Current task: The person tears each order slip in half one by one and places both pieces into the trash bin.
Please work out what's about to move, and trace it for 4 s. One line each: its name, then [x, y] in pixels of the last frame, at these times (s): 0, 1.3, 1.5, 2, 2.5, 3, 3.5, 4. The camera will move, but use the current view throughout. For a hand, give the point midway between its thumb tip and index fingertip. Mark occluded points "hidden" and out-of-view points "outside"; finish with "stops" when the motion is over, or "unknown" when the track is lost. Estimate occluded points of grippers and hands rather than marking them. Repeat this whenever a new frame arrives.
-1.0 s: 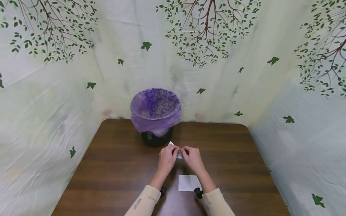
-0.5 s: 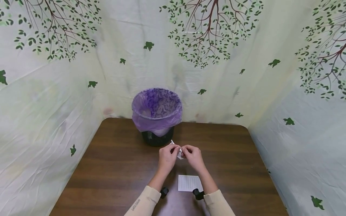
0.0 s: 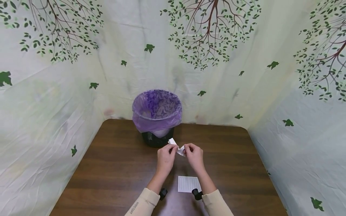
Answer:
white paper order slip: [177, 148] [168, 132] [159, 115] [154, 113] [154, 110] [156, 119] stops
white half of a paper slip: hidden [191, 126] [187, 110] [168, 107] hidden hidden hidden hidden
left hand: [173, 146] [163, 136] [154, 119] [149, 109] [151, 108] [156, 117] [170, 142] [177, 165]
right hand: [179, 147] [189, 125] [182, 111] [163, 109] [162, 107] [175, 120] [184, 138] [188, 164]

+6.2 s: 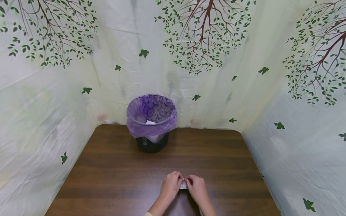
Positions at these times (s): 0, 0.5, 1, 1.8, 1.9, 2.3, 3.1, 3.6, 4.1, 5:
white lined paper order slip: [184, 184] [179, 178] [176, 172] [174, 169] [174, 169] [174, 168] [175, 166] [176, 164] [173, 159] [160, 156]
left hand: [178, 179] [174, 172] [171, 167] [169, 163] [169, 163] [168, 161] [167, 160] [167, 159] [163, 158] [156, 155]
right hand: [180, 179] [175, 174] [173, 168] [169, 163] [169, 163] [170, 162] [174, 159] [177, 157] [181, 155] [186, 149]

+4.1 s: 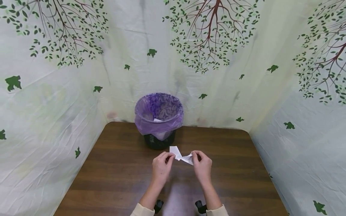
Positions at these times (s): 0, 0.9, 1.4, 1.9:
white lined paper order slip: [180, 156] [167, 152] [162, 128] [156, 112]
white half of a paper slip: hidden [192, 153] [187, 128] [170, 112]
left hand: [170, 155] [163, 152] [157, 131] [152, 112]
right hand: [188, 152] [192, 147] [185, 126] [169, 109]

